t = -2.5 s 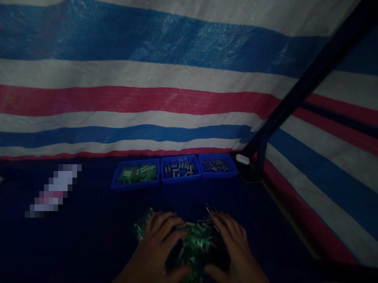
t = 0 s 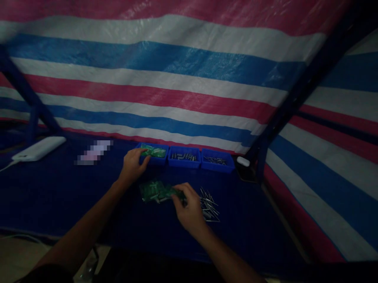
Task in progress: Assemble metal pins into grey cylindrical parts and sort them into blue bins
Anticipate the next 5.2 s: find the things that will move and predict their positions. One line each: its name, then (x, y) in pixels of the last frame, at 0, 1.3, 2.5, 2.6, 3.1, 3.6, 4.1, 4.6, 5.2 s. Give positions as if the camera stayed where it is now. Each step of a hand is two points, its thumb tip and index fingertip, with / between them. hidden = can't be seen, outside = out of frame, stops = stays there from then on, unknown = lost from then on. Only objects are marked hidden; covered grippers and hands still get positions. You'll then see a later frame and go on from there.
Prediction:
green plastic packet: (146, 153) (160, 148) hidden hidden hidden hidden hidden hidden hidden
green plastic packet: hidden (158, 191) (173, 167) (169, 171) (177, 168) (166, 160) (141, 152) (142, 154) hidden
left hand: (150, 157)/(149, 152) (157, 148)/(157, 147) (168, 164)/(173, 173) (168, 164)/(175, 174) (170, 172)/(179, 167) (160, 157)/(160, 159) (145, 150)/(142, 147) (147, 151)/(147, 151) (165, 166)/(167, 167)
right hand: (176, 194)/(172, 188) (178, 169)/(175, 161) (178, 170)/(178, 170) (176, 174)/(173, 175) (183, 164)/(179, 172) (176, 172)/(171, 162) (169, 175)/(173, 162) (153, 190)/(155, 171) (155, 188)/(160, 182)

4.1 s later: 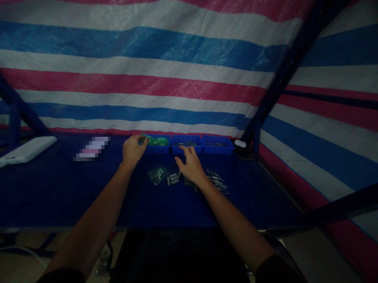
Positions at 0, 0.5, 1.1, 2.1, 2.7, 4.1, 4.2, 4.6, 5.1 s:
green plastic packet: (158, 175) (158, 175) (164, 172) (181, 149) (162, 141) hidden hidden hidden hidden
grey cylindrical part: hidden hidden hidden hidden hidden (173, 164) (176, 165) (180, 161) (180, 156)
left hand: (148, 138)/(144, 137) (150, 138)/(150, 140) (171, 151)/(172, 153) (180, 155)/(179, 148) (162, 141)/(160, 141) (170, 162)/(176, 162) (173, 163)/(176, 162) (182, 165)/(180, 162) (178, 152)/(178, 160)
right hand: (177, 157)/(178, 146) (162, 174)/(161, 157) (163, 173)/(167, 168) (183, 148)/(180, 148) (190, 148)/(188, 145) (183, 167)/(181, 165) (182, 167)/(181, 164) (185, 165)/(182, 163) (181, 158)/(181, 159)

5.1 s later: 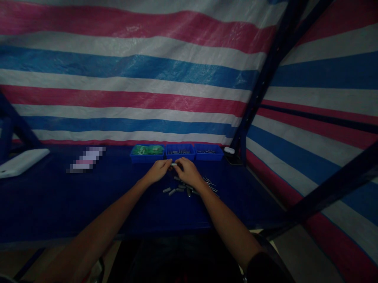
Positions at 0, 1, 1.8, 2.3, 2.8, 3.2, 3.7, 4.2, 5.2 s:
grey cylindrical part: (174, 164) (193, 156) hidden hidden hidden hidden hidden hidden hidden
grey cylindrical part: hidden (178, 177) (174, 164) (180, 160) hidden hidden hidden hidden hidden
grey cylindrical part: hidden hidden hidden hidden (177, 175) (175, 164) hidden hidden hidden
grey cylindrical part: hidden hidden hidden hidden hidden hidden (181, 177) (170, 161) hidden
left hand: (172, 160)/(173, 168) (176, 177)/(178, 177) (173, 160)/(174, 169) (177, 174)/(178, 175) (176, 176)/(175, 175) (174, 162)/(172, 171) (179, 178)/(183, 179) (171, 162)/(171, 159) (182, 173)/(186, 169)
right hand: (175, 166)/(175, 166) (192, 156)/(193, 156) (177, 164)/(176, 164) (179, 162)/(178, 163) (179, 165)/(177, 166) (178, 166)/(176, 166) (191, 149)/(193, 146) (174, 170)/(170, 163) (190, 150)/(191, 145)

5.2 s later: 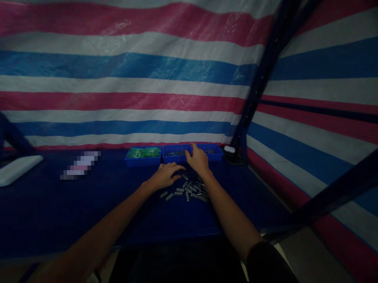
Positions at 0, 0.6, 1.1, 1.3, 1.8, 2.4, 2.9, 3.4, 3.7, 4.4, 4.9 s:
grey cylindrical part: hidden (162, 195) (162, 195) (162, 195) (167, 181) (161, 171) (169, 170) (171, 166) (177, 155) hidden hidden
grey cylindrical part: hidden hidden hidden hidden (172, 185) (172, 185) (172, 185) (172, 185) (172, 185) (169, 169) (172, 166)
left hand: (179, 176)/(183, 171) (167, 162)/(167, 170) (170, 165)/(172, 164) (171, 165)/(171, 169) (170, 186)/(168, 183) (160, 175)/(163, 171) (167, 170)/(167, 173) (171, 168)/(171, 169) (173, 174)/(172, 178) (168, 164)/(167, 162) (171, 169)/(172, 169)
right hand: (187, 151)/(189, 146) (170, 170)/(169, 164) (173, 164)/(173, 165) (173, 167)/(171, 165) (184, 159)/(188, 149) (171, 173)/(170, 167) (171, 172)/(169, 167) (172, 167)/(173, 168) (176, 157)/(179, 156) (168, 174)/(169, 167) (172, 166)/(174, 171)

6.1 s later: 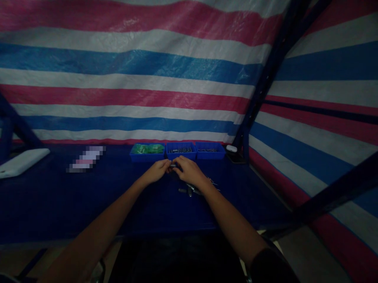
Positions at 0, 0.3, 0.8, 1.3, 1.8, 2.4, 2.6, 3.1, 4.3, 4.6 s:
grey cylindrical part: (173, 165) (181, 145) hidden hidden hidden hidden hidden hidden hidden hidden
pile of metal pins and grey cylinders: (197, 189) (197, 189) (203, 184) (189, 173) stops
thin metal pin: hidden hidden hidden hidden hidden (187, 164) (186, 164) (205, 145) hidden hidden
left hand: (172, 161)/(171, 169) (181, 177)/(182, 167) (197, 196)/(199, 177) (183, 171)/(184, 170) (184, 171)/(186, 168) (183, 163)/(184, 163) (182, 163)/(184, 165) (186, 162)/(181, 165) (190, 159)/(189, 164) (190, 161)/(190, 163)
right hand: (174, 170)/(172, 167) (182, 148)/(183, 145) (207, 205)/(204, 173) (186, 165)/(184, 159) (192, 168)/(194, 167) (189, 167)/(188, 171) (189, 166)/(188, 170) (204, 150)/(207, 149) (193, 162)/(192, 165) (196, 159)/(196, 165)

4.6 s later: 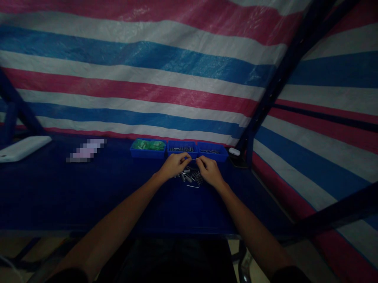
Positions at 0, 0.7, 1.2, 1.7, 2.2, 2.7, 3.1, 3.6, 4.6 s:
thin metal pin: (194, 159) (188, 162) (189, 160) (203, 151) hidden hidden hidden hidden hidden
thin metal pin: hidden hidden hidden hidden (191, 163) (193, 155) hidden hidden hidden
thin metal pin: hidden hidden hidden hidden hidden hidden (183, 162) (190, 163) (208, 152)
left hand: (191, 160)/(190, 162) (183, 161)/(184, 163) (187, 156)/(185, 164) (194, 169)/(194, 167) (188, 164)/(189, 165) (187, 157)/(188, 160) (181, 163)/(183, 162) (187, 163)/(189, 165) (189, 173)/(189, 175)
right hand: (197, 159)/(197, 166) (189, 166)/(188, 163) (192, 161)/(191, 163) (203, 155)/(206, 151) (192, 164)/(191, 163) (199, 156)/(198, 156) (197, 160)/(199, 157) (190, 167)/(189, 164) (207, 155)/(210, 153)

